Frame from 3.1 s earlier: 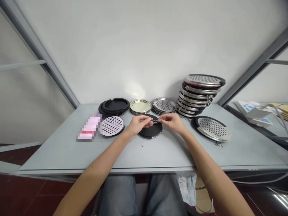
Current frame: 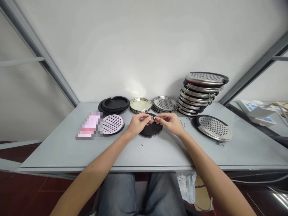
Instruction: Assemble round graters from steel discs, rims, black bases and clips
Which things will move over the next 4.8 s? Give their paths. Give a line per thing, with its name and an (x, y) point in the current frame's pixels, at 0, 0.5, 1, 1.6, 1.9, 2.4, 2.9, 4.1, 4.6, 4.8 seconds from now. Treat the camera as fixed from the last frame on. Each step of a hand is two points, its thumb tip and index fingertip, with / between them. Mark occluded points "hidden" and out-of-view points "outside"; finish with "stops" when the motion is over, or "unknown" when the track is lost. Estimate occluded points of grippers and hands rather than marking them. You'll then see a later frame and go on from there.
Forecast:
small metal wire clip: (154, 118) (153, 117) (153, 117) (153, 120) (154, 119) (154, 122) (152, 121) (152, 124) stops
left hand: (153, 117)/(152, 117) (152, 114)/(153, 122) (149, 119)/(151, 113) (151, 121)/(151, 120) (152, 119)/(152, 122) (153, 122)/(155, 126) (151, 124)/(148, 126) (150, 125)/(148, 127) (155, 126)/(155, 129) (154, 125)/(151, 128)
right hand: (156, 118)/(154, 119) (157, 118)/(155, 117) (157, 117)/(155, 117) (155, 119)/(152, 119) (157, 117)/(154, 117) (155, 120)/(152, 119) (154, 120)/(151, 120) (152, 124)/(151, 125) (154, 122)/(152, 122) (155, 122)/(152, 121)

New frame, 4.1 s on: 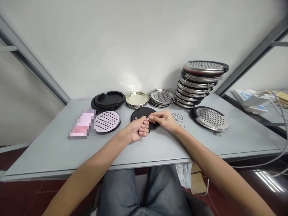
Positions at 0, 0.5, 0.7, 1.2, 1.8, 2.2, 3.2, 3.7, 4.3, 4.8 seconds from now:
small metal wire clip: (150, 119) (152, 118) (151, 118) (149, 116) (150, 117) (149, 117) (150, 116) (151, 114) stops
left hand: (147, 120)/(145, 123) (152, 120)/(153, 124) (152, 120)/(149, 123) (150, 118)/(146, 121) (151, 118)/(147, 122) (151, 118)/(147, 122) (150, 117)/(148, 123) (147, 112)/(148, 121) (149, 111)/(150, 121) (148, 115)/(148, 109)
right hand: (150, 118)/(148, 119) (152, 117)/(149, 117) (152, 116)/(150, 116) (151, 117)/(150, 118) (152, 118)/(152, 119) (151, 116)/(151, 118) (153, 115)/(153, 116) (154, 113)/(155, 116) (154, 113)/(152, 115) (156, 111)/(155, 114)

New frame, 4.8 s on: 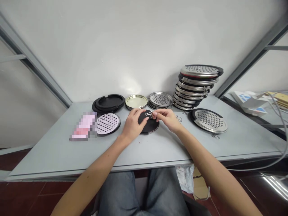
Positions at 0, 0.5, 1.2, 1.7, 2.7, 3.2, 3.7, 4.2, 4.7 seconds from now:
small metal wire clip: (149, 114) (147, 117) (151, 114) (151, 116) (161, 113) (162, 113) (163, 110) (161, 109) (158, 110)
left hand: (146, 117)/(147, 111) (149, 119)/(148, 117) (146, 119)/(148, 117) (148, 119)/(149, 119) (144, 118)/(145, 115) (148, 124)/(144, 115) (146, 123)/(143, 114) (148, 131)/(143, 118) (145, 136)/(142, 118)
right hand: (154, 113)/(153, 117) (151, 117)/(149, 117) (155, 111)/(153, 113) (153, 114)/(151, 115) (160, 108)/(156, 107) (159, 111)/(158, 106) (161, 109)/(160, 105) (161, 109)/(157, 106) (158, 112)/(154, 111)

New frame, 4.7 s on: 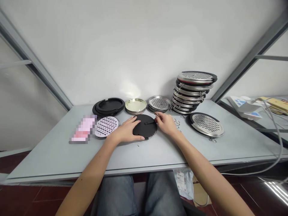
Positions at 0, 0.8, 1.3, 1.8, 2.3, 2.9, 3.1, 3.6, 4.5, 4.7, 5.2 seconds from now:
small metal wire clip: (157, 114) (152, 115) (149, 115) (145, 114) (142, 114) stops
left hand: (144, 140)/(141, 121) (142, 140)/(139, 119) (152, 139)/(144, 120) (146, 130)/(143, 122) (141, 118)/(138, 117) (142, 120)/(142, 114) (144, 122)/(143, 115) (144, 121)/(142, 114) (142, 122)/(142, 115) stops
right hand: (157, 116)/(153, 114) (153, 116)/(149, 117) (151, 117)/(147, 116) (145, 115)/(146, 112) (146, 115)/(144, 112) (145, 116)/(141, 115) stops

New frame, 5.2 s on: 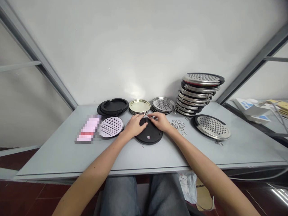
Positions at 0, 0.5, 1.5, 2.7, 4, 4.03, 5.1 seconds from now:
small metal wire clip: (146, 116) (146, 116) (146, 116) (146, 116) (146, 116) (147, 116) (152, 114)
right hand: (150, 118)/(146, 116) (151, 118)/(146, 115) (150, 118)/(146, 117) (149, 118)/(145, 118) (150, 118)/(146, 119) (150, 118)/(147, 119) (154, 116)/(151, 113)

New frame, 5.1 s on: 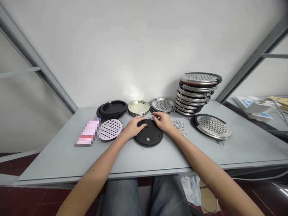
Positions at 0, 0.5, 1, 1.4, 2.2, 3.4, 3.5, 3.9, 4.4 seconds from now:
round black grater base: (149, 132) (149, 133) (149, 134) (150, 136) stops
small metal wire clip: (151, 115) (152, 117) (150, 119) (148, 119) (147, 120) (150, 120) (150, 120) (150, 120) (152, 119)
left hand: (146, 124)/(146, 119) (145, 124)/(146, 119) (145, 125)/(147, 120) (147, 127)/(148, 121) (146, 126)/(145, 122) (148, 130)/(151, 123) (148, 130)/(151, 123) (148, 129)/(146, 122) (147, 127)/(146, 121)
right hand: (153, 117)/(150, 114) (156, 118)/(152, 118) (152, 117)/(151, 122) (149, 117)/(147, 121) (149, 120)/(148, 120) (153, 120)/(148, 119) (153, 120)/(149, 119) (153, 119)/(150, 119) (155, 118)/(152, 117)

